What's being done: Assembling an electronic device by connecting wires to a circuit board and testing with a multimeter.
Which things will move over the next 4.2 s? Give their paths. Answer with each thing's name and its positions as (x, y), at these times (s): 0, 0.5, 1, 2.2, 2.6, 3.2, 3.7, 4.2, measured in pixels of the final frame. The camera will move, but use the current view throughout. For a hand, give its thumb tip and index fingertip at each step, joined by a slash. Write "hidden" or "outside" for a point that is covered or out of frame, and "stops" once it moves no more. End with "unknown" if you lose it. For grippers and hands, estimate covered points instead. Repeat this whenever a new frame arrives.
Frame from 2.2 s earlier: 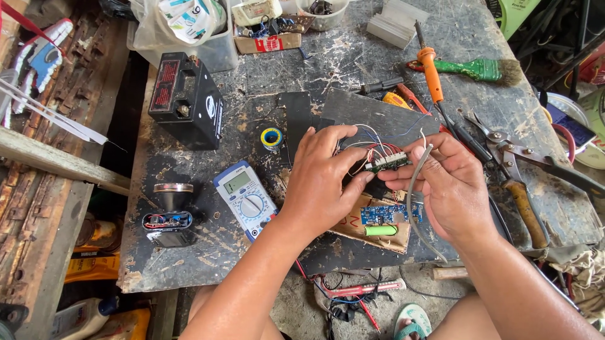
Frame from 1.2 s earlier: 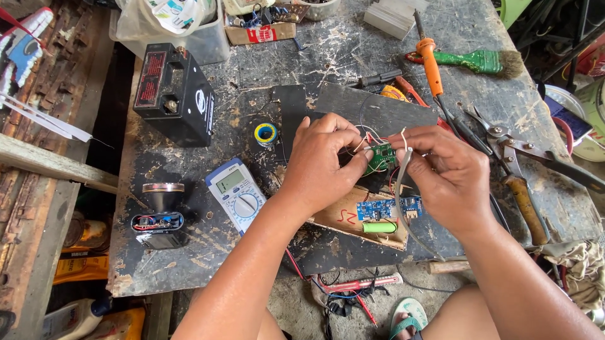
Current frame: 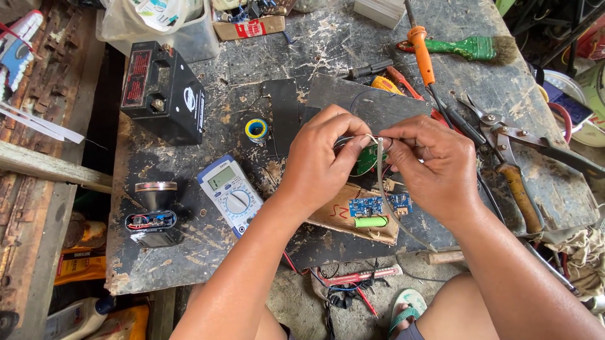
green circuit board with wires: (366, 159) (370, 162) (372, 159) (370, 174) (370, 173) (365, 167) (364, 165) (360, 163)
grey cable: (384, 195) (386, 194) (388, 189) (385, 211) (388, 208) (390, 204) (383, 199) (380, 198)
left hand: (362, 142)/(364, 141) (367, 149)/(366, 149) (365, 147)/(364, 147) (352, 163)/(354, 162) (355, 165)/(354, 167) (357, 165)/(359, 165) (352, 156)/(352, 156) (348, 152)/(346, 155)
right hand: (391, 148)/(384, 141) (393, 150)/(389, 144) (395, 143)/(388, 138) (399, 172)/(391, 163) (395, 167)/(389, 159) (393, 162)/(383, 155) (386, 153)/(378, 146) (381, 152)/(373, 145)

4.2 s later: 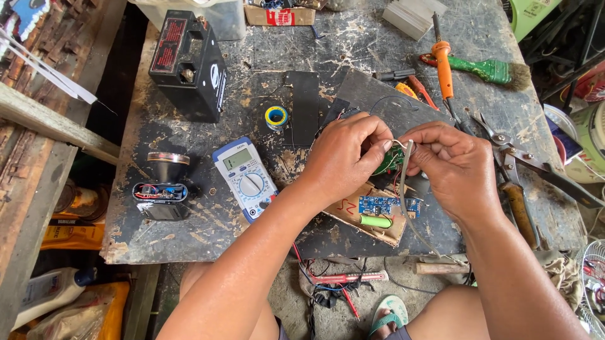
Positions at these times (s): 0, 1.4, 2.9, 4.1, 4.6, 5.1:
right hand: (409, 152)/(403, 145) (409, 153)/(403, 144) (420, 144)/(410, 139) (397, 167)/(407, 145) (403, 169)/(410, 144) (407, 164)/(403, 144)

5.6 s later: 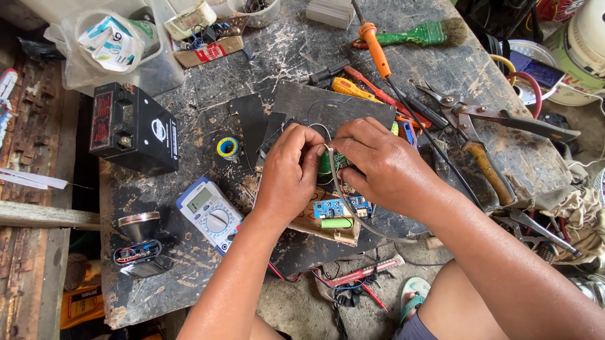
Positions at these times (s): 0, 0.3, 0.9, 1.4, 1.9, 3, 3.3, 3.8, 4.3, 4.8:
green circuit board with wires: (332, 163) (330, 163) (326, 162) (328, 162) (324, 141) (323, 143) (323, 145) (328, 147) (327, 164) (327, 168)
grey cable: (344, 199) (341, 198) (336, 199) (336, 199) (325, 195) (328, 193) (329, 196) (327, 205) (327, 209) (333, 205)
left hand: (324, 146)/(323, 150) (322, 146)/(322, 151) (313, 153)/(312, 150) (312, 152)/(311, 150) (300, 142)/(302, 139) (298, 152)/(297, 146) (296, 154)/(298, 147) (301, 155)/(301, 147) (310, 158)/(310, 155) (313, 158)/(311, 156)
right hand: (340, 169)/(331, 149) (340, 168)/(332, 150) (343, 170)/(328, 149) (347, 170)/(331, 147) (340, 161)/(351, 144) (337, 167)/(338, 163) (334, 172)/(336, 167) (342, 175)/(342, 169) (348, 164)/(336, 150) (344, 156)/(343, 153)

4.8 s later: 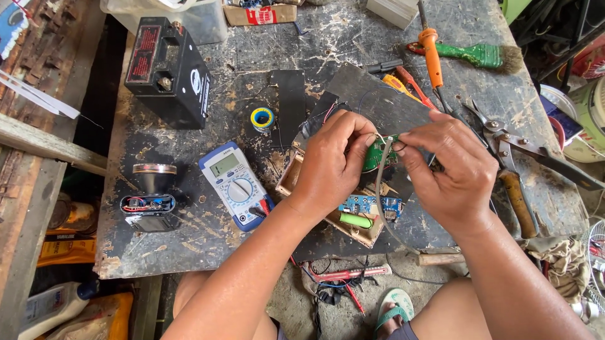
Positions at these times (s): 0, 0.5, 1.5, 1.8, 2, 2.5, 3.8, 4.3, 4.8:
green circuit board with wires: (380, 155) (374, 158) (369, 161) (372, 163) (374, 164) (369, 167) stops
left hand: (367, 142)/(369, 139) (367, 143)/(368, 142) (361, 148)/(362, 148) (363, 149)/(365, 149) (362, 151)/(366, 151) stops
right hand: (401, 147)/(404, 143) (397, 148)/(402, 142) (395, 156)/(401, 159) (395, 154)/(395, 155) (397, 158)/(397, 160) (391, 161)/(395, 172) (392, 162)/(392, 167) stops

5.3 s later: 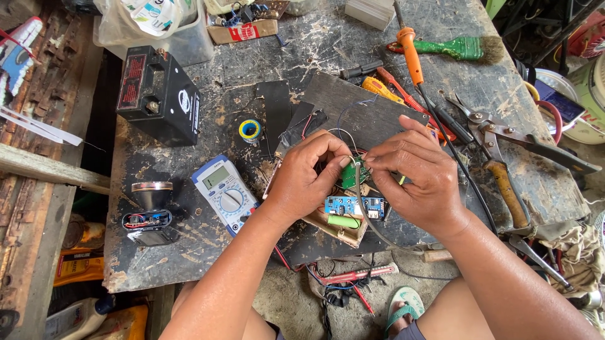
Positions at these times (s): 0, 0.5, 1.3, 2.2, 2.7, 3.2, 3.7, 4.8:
left hand: (343, 162)/(344, 164) (343, 162)/(344, 163) (343, 162)/(344, 163) (344, 155)/(345, 156) (343, 153)/(346, 155) stops
right hand: (374, 167)/(374, 173) (373, 166)/(374, 173) (373, 167)/(372, 170) (376, 156)/(374, 162) (376, 156)/(377, 161) (376, 155)/(375, 160) stops

